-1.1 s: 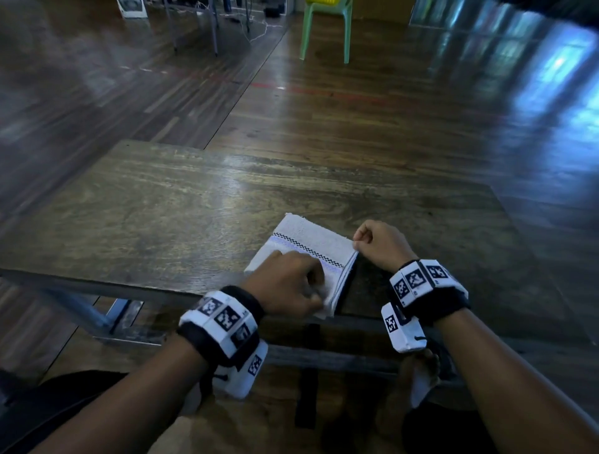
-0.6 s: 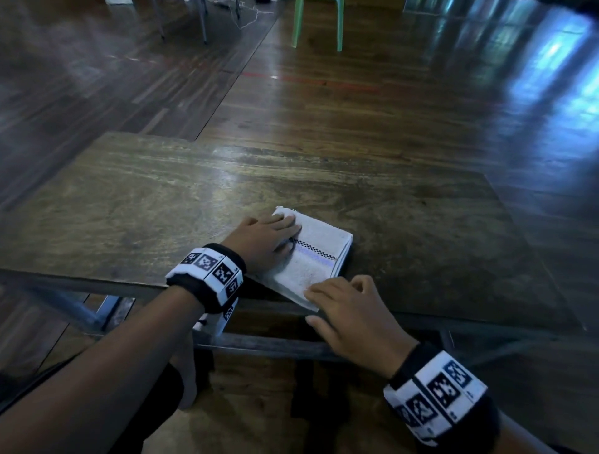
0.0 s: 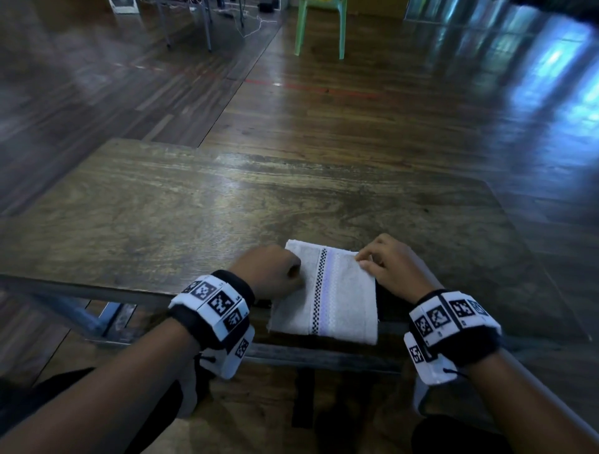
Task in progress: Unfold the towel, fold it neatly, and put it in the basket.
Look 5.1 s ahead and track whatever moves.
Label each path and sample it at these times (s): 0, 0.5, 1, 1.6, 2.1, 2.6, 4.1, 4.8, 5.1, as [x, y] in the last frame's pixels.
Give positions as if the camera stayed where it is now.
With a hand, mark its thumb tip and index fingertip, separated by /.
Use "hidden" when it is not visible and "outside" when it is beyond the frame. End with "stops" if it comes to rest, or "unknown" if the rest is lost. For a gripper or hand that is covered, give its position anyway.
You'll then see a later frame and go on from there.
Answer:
white towel with checkered stripe: [326, 290] [329, 291] [331, 287] [334, 287] [333, 284] [331, 285] [360, 358] hidden hidden
left hand: [300, 275]/[285, 279] [301, 250]/[301, 246] [294, 240]/[296, 239] [326, 273]/[327, 252] [322, 268]/[316, 238] [290, 254]/[278, 261] [213, 293]/[239, 253] unknown
right hand: [360, 262]/[355, 257] [358, 256]/[360, 255] [360, 247]/[362, 246] [352, 268]/[356, 246] [344, 271]/[353, 244] [383, 265]/[381, 262] [564, 346]/[506, 301] unknown

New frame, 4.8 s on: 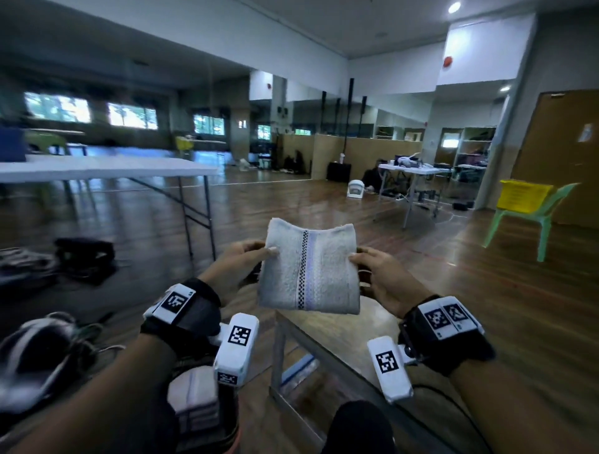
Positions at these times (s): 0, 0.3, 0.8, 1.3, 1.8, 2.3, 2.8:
white towel with checkered stripe: [310, 268] [246, 273] [192, 303] [189, 397] [189, 378] [190, 383] [192, 387]
left hand: [278, 249]/[281, 254] [212, 259]/[217, 261] [163, 293]/[167, 292] [168, 399]/[168, 399] [169, 379]/[172, 382] [170, 381]/[165, 378] [183, 384]/[178, 373]
right hand: [348, 256]/[339, 252] [283, 257]/[275, 254] [225, 288]/[220, 286] [211, 380]/[210, 382] [206, 365]/[204, 371] [208, 367]/[213, 364] [196, 382]/[205, 369]

